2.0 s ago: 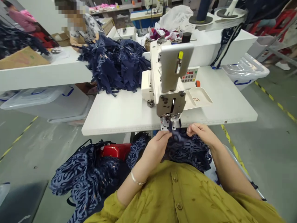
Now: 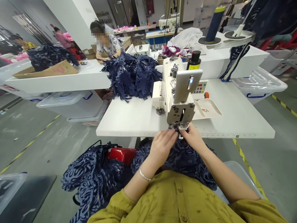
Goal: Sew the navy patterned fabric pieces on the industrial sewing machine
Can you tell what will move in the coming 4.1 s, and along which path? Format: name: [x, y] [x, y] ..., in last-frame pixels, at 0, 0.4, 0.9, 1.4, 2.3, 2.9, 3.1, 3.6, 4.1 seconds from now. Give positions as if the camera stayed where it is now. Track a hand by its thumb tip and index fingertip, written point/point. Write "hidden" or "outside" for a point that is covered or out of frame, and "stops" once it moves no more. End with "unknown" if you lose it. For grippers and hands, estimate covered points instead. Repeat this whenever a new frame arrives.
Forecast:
navy patterned fabric piece: [180, 152] [183, 152] [183, 152] [184, 160] [149, 148] [145, 151] stops
navy patterned fabric piece: hidden hidden hidden hidden [186, 154] [185, 157] [183, 160] [185, 159] [188, 163]
left hand: [172, 139]/[176, 132] [174, 143]/[179, 134] [175, 142]/[180, 135] [178, 183]/[166, 144] [143, 151]/[138, 151] [178, 157]/[172, 161] [178, 154]/[181, 151] [182, 158]/[181, 160] [187, 154]/[179, 157]
right hand: [179, 127]/[178, 124] [178, 123]/[174, 118] [183, 125]/[181, 120] [196, 151]/[194, 154] [182, 159]/[183, 158] [190, 157]/[187, 162] [182, 160]/[179, 162] [187, 142]/[185, 148] [190, 142]/[184, 145]

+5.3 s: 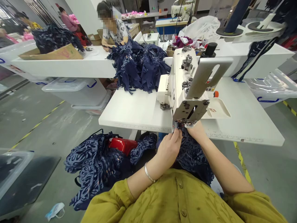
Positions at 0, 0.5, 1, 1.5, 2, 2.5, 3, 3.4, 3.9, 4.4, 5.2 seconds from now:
navy patterned fabric piece: [188, 151] [185, 147] [186, 159] [179, 156] [187, 153] [186, 151] [185, 150] [187, 155] [143, 140] [144, 145] [144, 145]
left hand: [178, 139]/[181, 132] [178, 141]/[182, 134] [181, 162]/[183, 147] [172, 137]/[171, 139] [178, 141]/[185, 134] [177, 141]/[183, 132] [178, 140]/[183, 131] [179, 172]/[174, 143] [132, 146]/[130, 134] [164, 148]/[165, 141] [181, 146]/[185, 143]
right hand: [183, 117]/[181, 112] [182, 148]/[180, 138] [194, 162]/[195, 168] [187, 136]/[186, 136] [185, 122]/[182, 118] [181, 118]/[178, 114] [188, 126]/[187, 119] [203, 148]/[189, 144] [182, 144]/[180, 141] [185, 158]/[181, 158] [187, 150]/[187, 149]

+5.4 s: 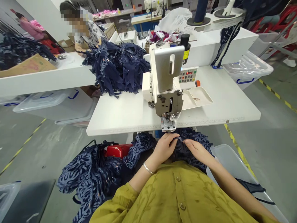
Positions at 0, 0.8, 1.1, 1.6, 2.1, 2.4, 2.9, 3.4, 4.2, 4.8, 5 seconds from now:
navy patterned fabric piece: [182, 148] [176, 149] [176, 145] [179, 143] [178, 142] [178, 142] [181, 157] [197, 157] [173, 145] [177, 145] [176, 144]
left hand: [176, 140]/[180, 137] [174, 138]/[175, 131] [162, 139]/[170, 129] [165, 136]/[170, 125] [166, 136]/[170, 125] [170, 135]/[170, 126] [168, 149]/[174, 148] [173, 145]/[176, 137] [162, 131]/[162, 128] [167, 136]/[172, 128] [167, 136]/[172, 127]
right hand: [184, 141]/[184, 148] [180, 120]/[177, 116] [171, 115]/[169, 115] [170, 112]/[166, 107] [171, 112]/[167, 106] [178, 119]/[174, 118] [203, 146]/[196, 145] [204, 154]/[202, 155] [174, 122]/[175, 125] [171, 114]/[167, 111] [171, 114]/[167, 110]

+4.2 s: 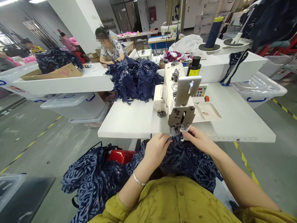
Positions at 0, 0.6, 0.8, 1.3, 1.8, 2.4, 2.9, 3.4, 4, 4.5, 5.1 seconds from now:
navy patterned fabric piece: [181, 157] [184, 156] [183, 155] [183, 155] [184, 156] [184, 156] [181, 157] [148, 152] [125, 149] [137, 148] [133, 149]
left hand: [171, 141]/[170, 137] [175, 147]/[180, 138] [175, 146]/[180, 138] [175, 146]/[180, 138] [175, 146]/[180, 138] [174, 147]/[180, 139] [181, 175]/[171, 147] [125, 153]/[124, 143] [105, 147]/[103, 141] [122, 145]/[118, 140] [121, 148]/[122, 139]
right hand: [183, 133]/[183, 136] [180, 125]/[176, 122] [180, 125]/[176, 121] [180, 125]/[176, 121] [179, 125]/[176, 121] [182, 126]/[179, 121] [189, 155]/[181, 155] [180, 153]/[177, 150] [183, 172]/[181, 175] [198, 156]/[195, 157] [193, 160]/[188, 157]

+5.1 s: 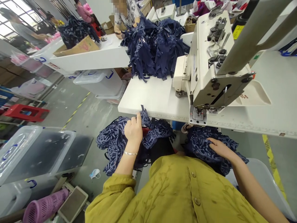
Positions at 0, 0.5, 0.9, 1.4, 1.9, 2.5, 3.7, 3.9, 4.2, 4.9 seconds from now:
navy patterned fabric piece: [148, 125] [156, 133] stops
navy patterned fabric piece: [205, 146] [208, 150] [208, 152] [210, 152] [206, 141] [208, 139] [203, 151] [212, 153] [205, 153] [202, 140]
left hand: [137, 122]/[138, 115] [144, 136]/[142, 134] [146, 129]/[145, 130] [173, 138]/[176, 132] [192, 126]/[201, 122] [193, 128]/[199, 119] [187, 137]/[191, 137] [201, 146]/[205, 133] [209, 147]/[207, 145] [191, 123]/[194, 116]
right hand: [208, 145]/[203, 141] [212, 145]/[206, 141] [204, 146]/[199, 144] [208, 138]/[202, 141] [209, 111]/[207, 113] [202, 104]/[200, 99] [226, 159]/[226, 163] [218, 156]/[224, 164] [213, 146]/[213, 149] [204, 113]/[200, 111]

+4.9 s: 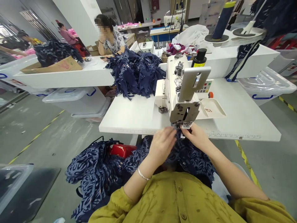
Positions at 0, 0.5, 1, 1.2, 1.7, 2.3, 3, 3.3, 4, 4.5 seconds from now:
navy patterned fabric piece: [183, 153] [186, 153] [185, 153] [185, 155] [169, 159] [148, 149] [147, 152] stops
navy patterned fabric piece: hidden hidden hidden hidden hidden [188, 153] [190, 165] [193, 162] [191, 159] [186, 150]
left hand: [172, 138]/[174, 131] [176, 141]/[180, 133] [176, 141]/[180, 133] [179, 143]/[181, 133] [149, 153]/[151, 143] [153, 160]/[149, 149] [183, 158]/[190, 162] [194, 173]/[191, 165] [189, 149]/[187, 146] [171, 144]/[179, 136]
right hand: [183, 128]/[179, 125] [181, 122]/[177, 117] [187, 126]/[185, 120] [182, 141]/[181, 140] [184, 158]/[178, 157] [183, 160]/[185, 163] [189, 148]/[183, 152] [192, 142]/[189, 146] [191, 137]/[188, 140] [181, 123]/[178, 121]

